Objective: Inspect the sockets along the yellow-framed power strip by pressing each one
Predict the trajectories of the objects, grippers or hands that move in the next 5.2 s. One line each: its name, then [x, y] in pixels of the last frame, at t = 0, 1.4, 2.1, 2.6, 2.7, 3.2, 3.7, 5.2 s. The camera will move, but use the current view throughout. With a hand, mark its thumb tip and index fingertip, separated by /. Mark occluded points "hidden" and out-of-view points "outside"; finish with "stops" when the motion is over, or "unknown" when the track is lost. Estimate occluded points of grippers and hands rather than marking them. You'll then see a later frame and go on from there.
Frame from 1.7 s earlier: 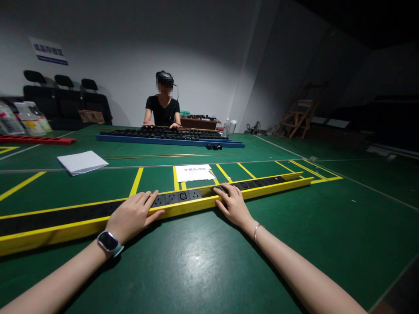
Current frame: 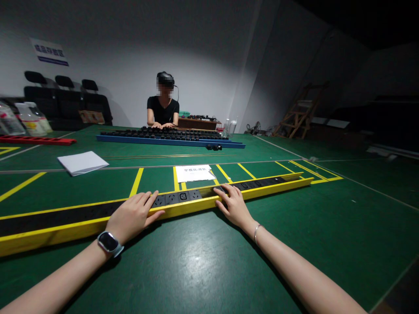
black three-pin socket module: [195, 194] [194, 194] [203, 194] [203, 193] [205, 193] [208, 192] stops
right hand: [218, 201]/[215, 190] [194, 211]/[190, 194] [203, 204]/[199, 193] [204, 206]/[198, 195] [205, 205]/[201, 195] [211, 204]/[204, 194] stops

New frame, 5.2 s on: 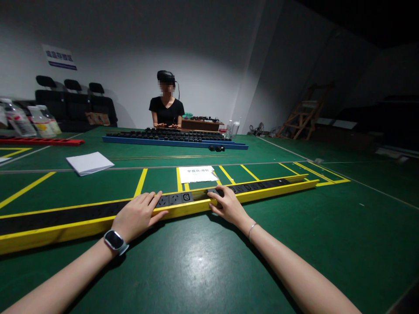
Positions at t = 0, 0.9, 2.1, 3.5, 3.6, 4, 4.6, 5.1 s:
yellow-framed power strip: [170, 206] [170, 206] [178, 202] stops
black socket module with ring outline: [186, 196] [186, 196] [204, 192] [207, 191] [207, 191] [212, 191] [214, 190] [216, 190]
left hand: [166, 213]/[162, 192] [165, 214]/[163, 193] [173, 207]/[169, 191] stops
right hand: [211, 204]/[208, 194] [207, 208]/[200, 196] [207, 203]/[203, 191] [213, 200]/[210, 188] stops

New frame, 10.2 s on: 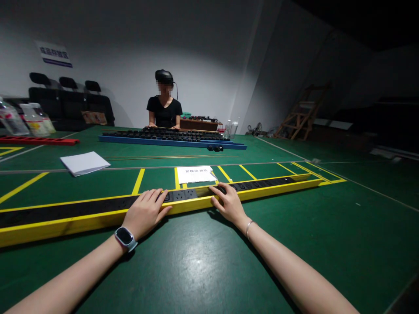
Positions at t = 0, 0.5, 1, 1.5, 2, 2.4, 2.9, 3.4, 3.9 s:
black three-pin socket module: [191, 194] [191, 194] [191, 194] [191, 194] [197, 193] [198, 192] [205, 192] stops
right hand: [214, 198]/[211, 187] [214, 198]/[211, 189] [200, 215]/[194, 197] [199, 215]/[194, 197] [203, 208]/[199, 196] [203, 207]/[199, 193] [207, 201]/[205, 193] stops

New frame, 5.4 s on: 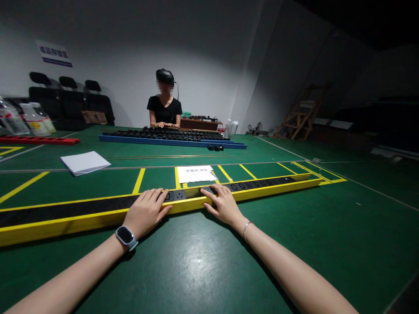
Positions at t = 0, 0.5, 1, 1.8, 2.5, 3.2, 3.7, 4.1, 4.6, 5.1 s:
yellow-framed power strip: [179, 201] [179, 201] [179, 201] [179, 201] [181, 201] [192, 197] [194, 195] stops
black three-pin socket module: hidden hidden hidden hidden hidden [212, 188] [212, 188] [213, 187] [218, 186] [223, 186]
right hand: [206, 204]/[202, 190] [206, 203]/[202, 190] [206, 202]/[202, 190] [206, 202]/[203, 190] [178, 205]/[190, 204] [214, 197]/[222, 198] [216, 197]/[218, 191] [213, 197]/[210, 186] [219, 194]/[216, 186] [222, 193]/[221, 185]

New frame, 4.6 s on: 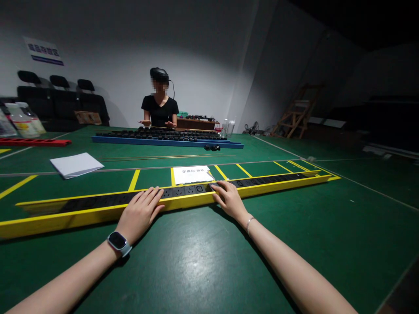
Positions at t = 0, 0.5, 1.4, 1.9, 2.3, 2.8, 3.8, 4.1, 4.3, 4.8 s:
right hand: [215, 194]/[212, 186] [219, 194]/[217, 186] [222, 194]/[220, 184] stops

